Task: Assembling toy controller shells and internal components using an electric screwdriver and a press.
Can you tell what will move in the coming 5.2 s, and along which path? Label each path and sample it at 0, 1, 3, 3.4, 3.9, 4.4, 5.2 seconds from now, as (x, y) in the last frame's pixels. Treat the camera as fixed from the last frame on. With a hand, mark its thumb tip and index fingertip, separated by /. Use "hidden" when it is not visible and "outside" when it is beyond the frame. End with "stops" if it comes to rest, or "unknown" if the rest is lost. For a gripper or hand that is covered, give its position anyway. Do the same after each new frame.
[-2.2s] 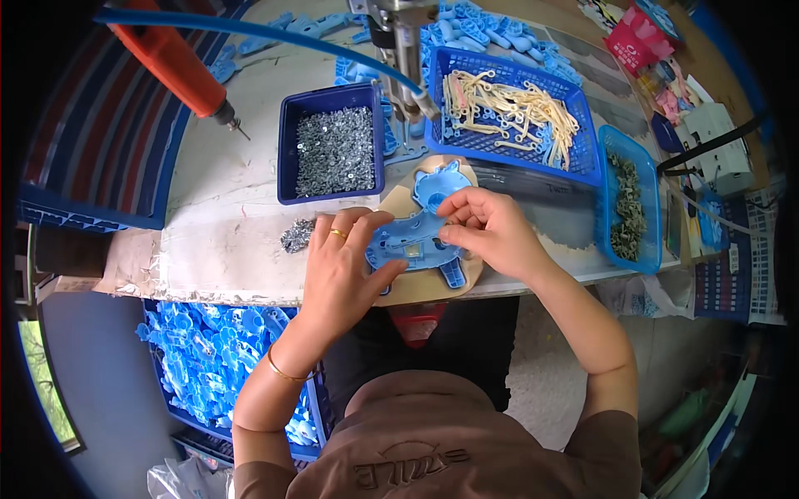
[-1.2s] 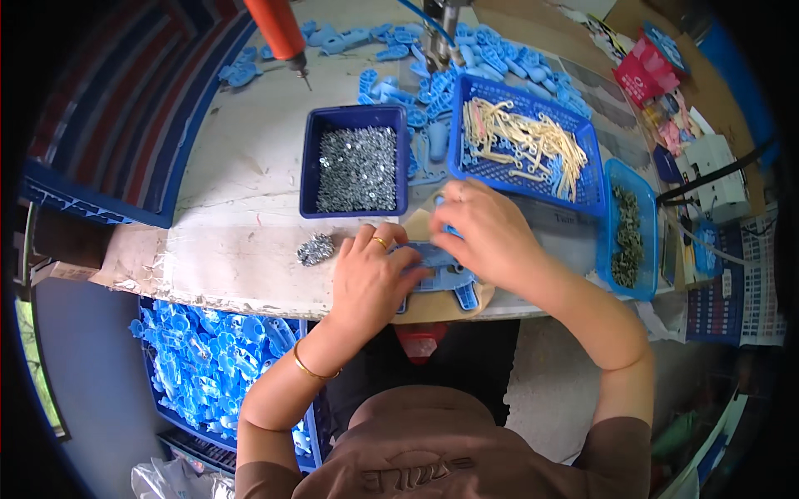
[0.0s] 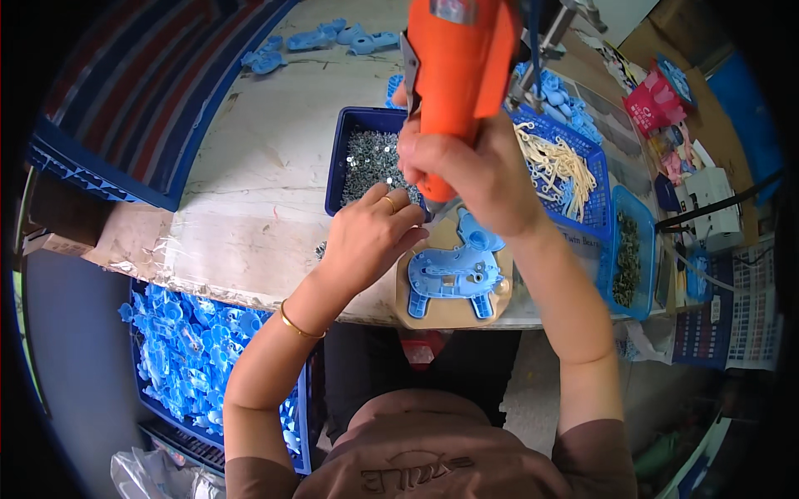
orange electric screwdriver: (456, 81) (517, 122) (481, 158) (450, 178) (500, 155) (511, 161) (523, 165)
blue animal-shaped toy shell with legs: (453, 271) (452, 275) (444, 280) (443, 285) (448, 284) stops
left hand: (418, 232)/(413, 223) (435, 265)/(431, 253) (430, 297)/(433, 247) (428, 297)/(426, 244) (431, 283)/(429, 247) (433, 286)/(431, 267) (434, 295)/(440, 285)
right hand: (408, 144)/(399, 106) (441, 183)/(426, 141) (423, 228)/(414, 189) (407, 236)/(406, 198) (429, 228)/(420, 186) (436, 238)/(423, 187) (449, 245)/(425, 190)

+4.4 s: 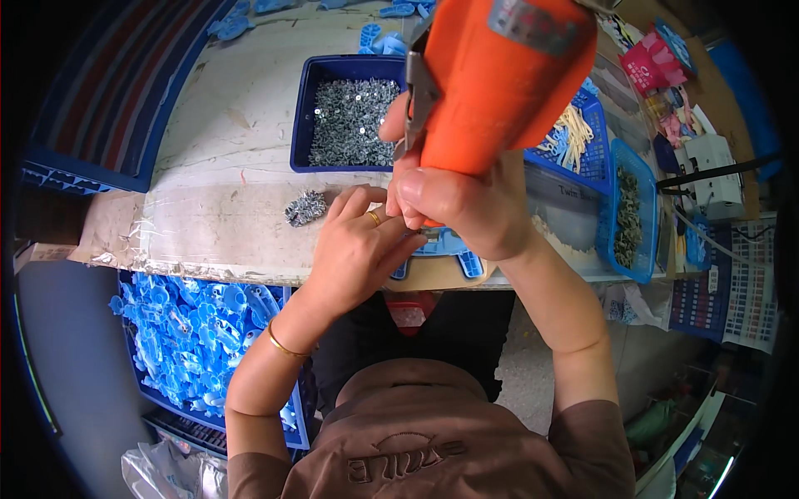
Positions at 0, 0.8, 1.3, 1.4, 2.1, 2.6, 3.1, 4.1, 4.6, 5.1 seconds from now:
orange electric screwdriver: (497, 90) (511, 90) (452, 93) (450, 93) (358, 64) outside stops
black and steel pneumatic driver with blue hose: (533, 31) (533, 31) (533, 31) (533, 31) (533, 31) (542, 47) (555, 125) (486, 26) outside outside
blue animal-shaped toy shell with legs: (434, 243) (437, 243) (427, 234) (428, 234) (424, 231) (446, 223) (455, 215) (449, 215) hidden hidden
left hand: (416, 243)/(412, 222) (418, 253)/(424, 242) (424, 257)/(408, 185) (422, 255)/(406, 185) (397, 254)/(375, 191) (433, 269)/(441, 247) (464, 238)/(461, 222) (443, 259)/(448, 242) (181, 381)/(158, 347) (429, 297)/(456, 254)
right hand: (407, 181)/(391, 125) (421, 187)/(392, 126) (390, 160)/(383, 121) (387, 164)/(381, 124) (434, 129)/(436, 59) unknown

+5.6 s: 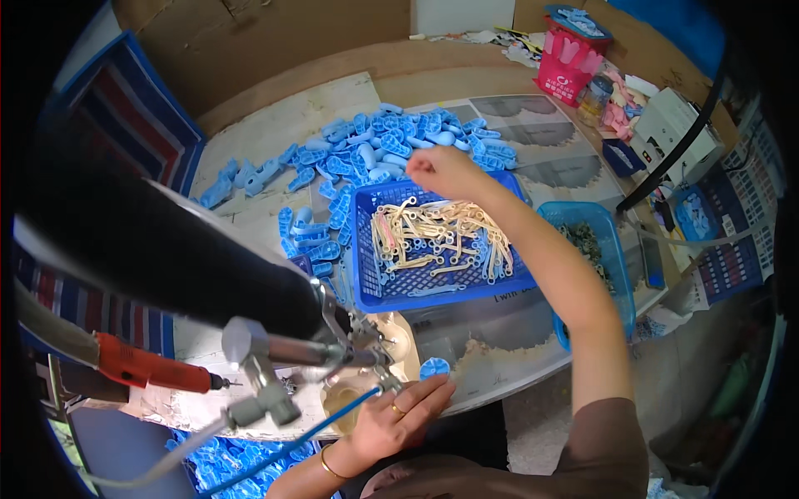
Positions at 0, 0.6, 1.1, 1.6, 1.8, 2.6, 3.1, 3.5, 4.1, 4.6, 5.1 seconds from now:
blue animal-shaped toy shell: (186, 228) (186, 228) (186, 228) (186, 228) (186, 228) (186, 228) (186, 228) (186, 228) (186, 228) (190, 246) (222, 406)
blue animal-shaped toy shell: (218, 190) (218, 190) (218, 190) (218, 190) (218, 190) (218, 190) (218, 190) (214, 208) (208, 240) (206, 291) (206, 291)
light blue toy shell with round hole: (258, 176) (258, 176) (258, 176) (258, 176) (258, 176) (258, 176) (258, 176) (258, 176) (253, 244) (235, 286) (235, 286)
blue plastic toy leg: (433, 371) (381, 376) (375, 387) (358, 407) (348, 403) (356, 410) stops
blue plastic toy leg: hidden hidden hidden (410, 134) (425, 208) (404, 400) stops
left hand: (433, 402)/(445, 388) (390, 406)/(392, 390) (382, 417)/(385, 402) (368, 435)/(374, 421) (364, 433)/(365, 416) (281, 395)/(279, 388) (249, 240)/(246, 226) (244, 209)/(244, 183) (258, 267)/(254, 234) (197, 266)/(188, 257) (196, 430)/(204, 402)
right hand: (408, 186)/(404, 182) (420, 155)/(419, 156) (411, 159)/(413, 151) (407, 131)/(406, 131) (415, 201)/(412, 199) (332, 197)/(332, 190) (310, 147)/(285, 220) (317, 134)/(271, 204) (332, 148)/(316, 190) (333, 172)/(328, 187) (279, 442)/(267, 396)

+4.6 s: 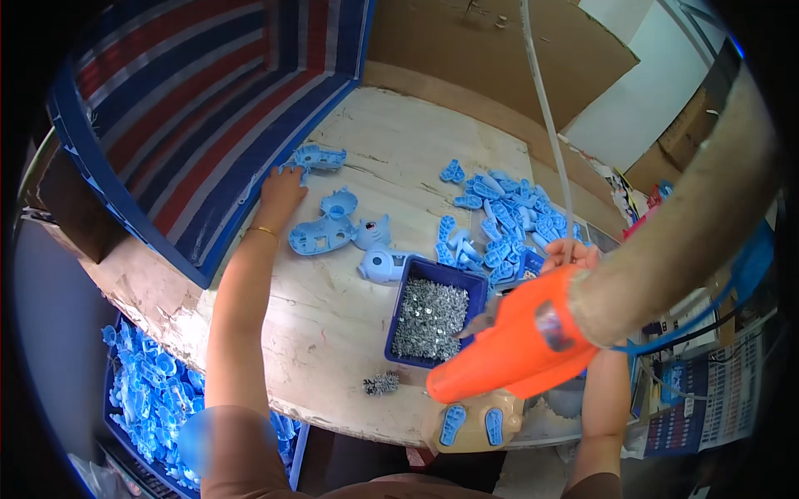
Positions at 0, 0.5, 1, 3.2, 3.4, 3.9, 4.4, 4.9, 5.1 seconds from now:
blue animal-shaped toy shell: (312, 160) (297, 362) (490, 407) (465, 392) stops
cream plastic link rod: hidden hidden hidden (559, 376) (529, 407) (518, 417) (526, 425) (512, 424) (514, 429)
small metal spring: hidden hidden hidden hidden hidden (606, 397) (547, 407) (524, 421) (519, 423)
left hand: (306, 184)/(299, 167) (239, 374)/(262, 342) (434, 425)/(446, 381) (513, 418)/(516, 395) (519, 396)/(525, 388) (511, 415)/(514, 411) (521, 425)/(517, 418) (508, 422)/(500, 415) (507, 432)/(501, 424)
right hand: (591, 250)/(562, 248) (554, 434)/(554, 395) (489, 436)/(483, 428) (568, 362)/(569, 358) (536, 421)/(538, 415) (609, 395)/(606, 394) (549, 413)/(541, 408) (529, 416)/(523, 422) (523, 424)/(517, 420)

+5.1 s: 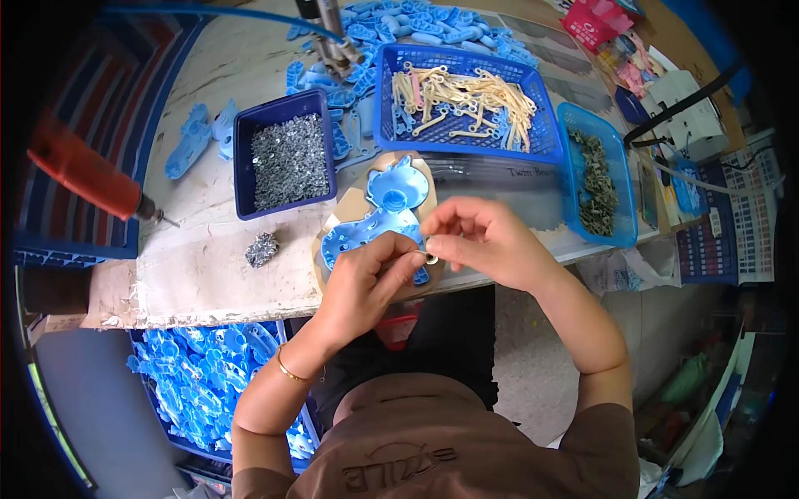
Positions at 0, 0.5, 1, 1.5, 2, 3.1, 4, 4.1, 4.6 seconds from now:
orange electric screwdriver: (85, 172) (85, 172) (85, 172) (85, 172) (85, 172) (93, 169) (281, 32) (274, 34) (307, 82)
blue animal-shaped toy shell: (371, 233) (382, 243) (382, 244) (382, 244) (381, 241) (359, 248) stops
cream plastic link rod: (419, 257) (374, 240) (378, 242) (380, 246) (385, 240) (369, 246) stops
left hand: (421, 264)/(415, 256) (358, 260)/(346, 222) (361, 256)/(350, 233) (359, 258)/(351, 243) (362, 253)/(355, 250) (316, 223)/(317, 206) (330, 189)/(323, 185) (332, 202)/(324, 197) (362, 248)/(345, 244)
right hand: (431, 246)/(424, 243) (405, 234)/(404, 219) (406, 231)/(400, 219) (409, 236)/(400, 222) (412, 235)/(407, 224) (88, 222)/(97, 116) (270, 110)/(254, 52) (265, 127)/(247, 65) (256, 190)/(249, 137)

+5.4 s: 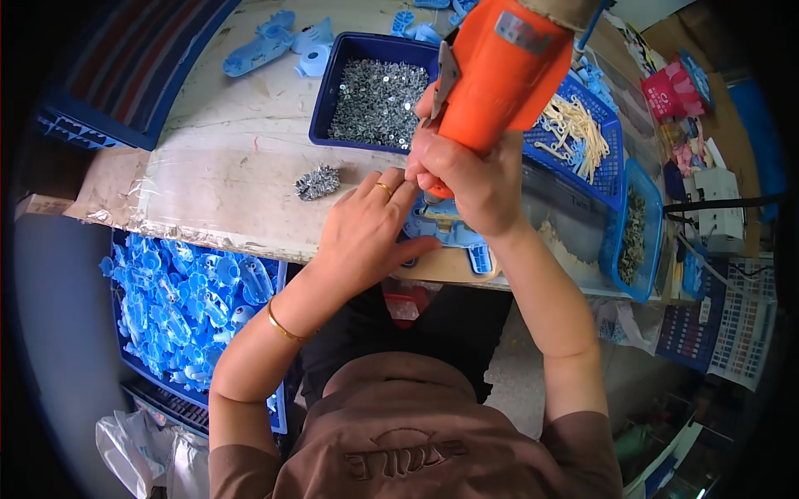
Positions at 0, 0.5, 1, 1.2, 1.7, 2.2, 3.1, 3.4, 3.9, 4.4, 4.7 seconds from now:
orange electric screwdriver: (497, 81) (498, 81) (484, 62) (467, 1) stops
black and steel pneumatic driver with blue hose: (504, 21) (504, 21) (504, 21) (504, 21) (586, 101) (564, 137) outside stops
blue animal-shaped toy shell: (447, 227) (446, 228) (447, 226) (466, 218) (458, 213) (452, 212) hidden hidden hidden hidden hidden
blue plastic toy leg: hidden hidden hidden hidden hidden hidden hidden hidden (601, 97) (555, 204) (504, 212)
left hand: (427, 239)/(418, 179) (425, 241)/(419, 183) (427, 247)/(421, 180) (432, 259)/(440, 215) (451, 255)/(467, 233) (448, 251)/(454, 239) (203, 339)/(186, 295) (377, 302)/(384, 259) (518, 288)/(533, 270) (541, 228)/(564, 199) (478, 239)/(513, 217)

